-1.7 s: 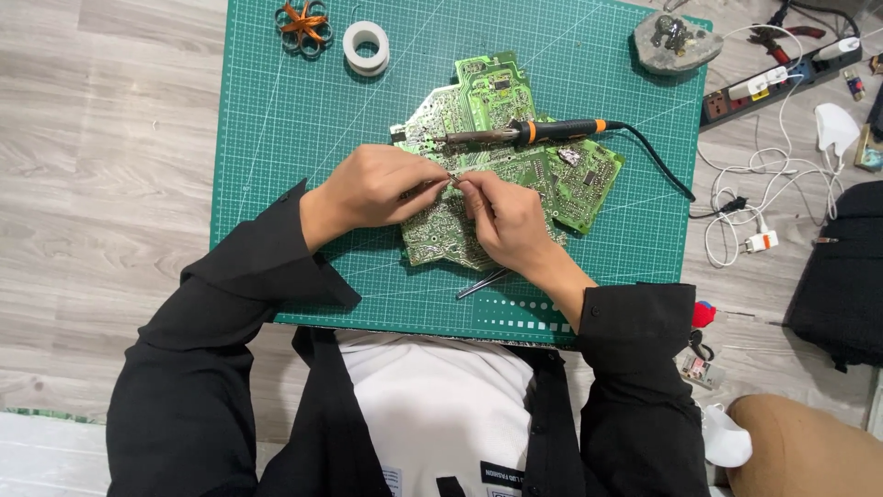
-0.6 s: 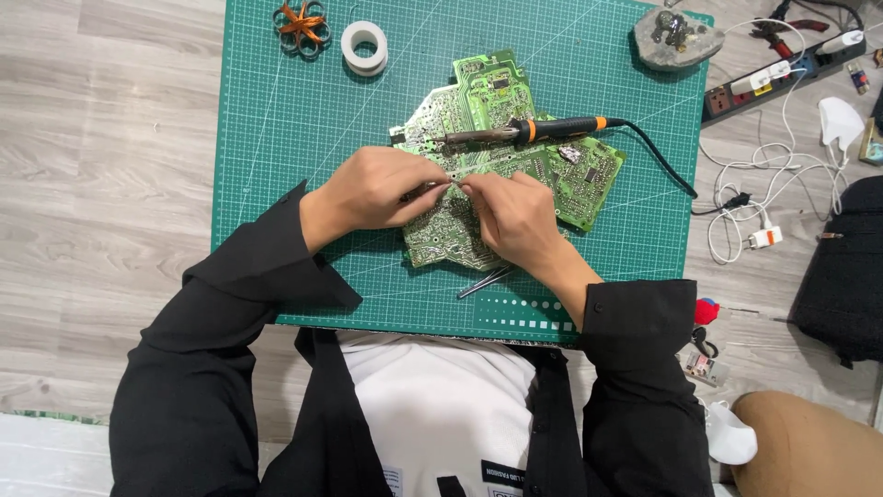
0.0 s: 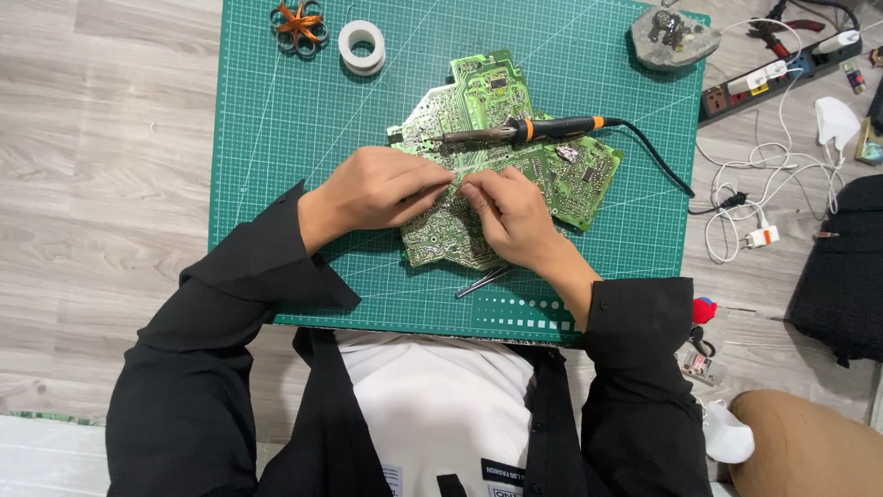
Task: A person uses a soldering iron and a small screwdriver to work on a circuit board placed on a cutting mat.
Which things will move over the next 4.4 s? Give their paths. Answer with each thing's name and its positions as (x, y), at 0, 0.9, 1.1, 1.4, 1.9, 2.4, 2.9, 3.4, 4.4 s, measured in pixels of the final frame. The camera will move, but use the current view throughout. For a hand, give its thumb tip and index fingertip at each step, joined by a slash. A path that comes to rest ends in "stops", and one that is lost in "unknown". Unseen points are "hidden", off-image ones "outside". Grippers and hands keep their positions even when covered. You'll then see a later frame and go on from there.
small thin metal screwdriver: (458, 179) (457, 191) (457, 192) (462, 190) (459, 188) (457, 188) (458, 185) (454, 165) (458, 160)
left hand: (437, 188)/(449, 180) (440, 189)/(451, 184) (439, 189)/(454, 183) (437, 189)/(449, 182) (438, 187)/(448, 180) (439, 187)/(449, 179) (435, 183)/(447, 178) (431, 159)/(444, 155) (439, 157)/(450, 154)
right hand: (470, 185)/(460, 191) (464, 197)/(461, 192) (464, 198)/(462, 189) (472, 195)/(471, 188) (470, 193)/(465, 188) (468, 194)/(465, 188) (470, 192)/(466, 186) (467, 177)/(467, 175) (469, 169)/(466, 168)

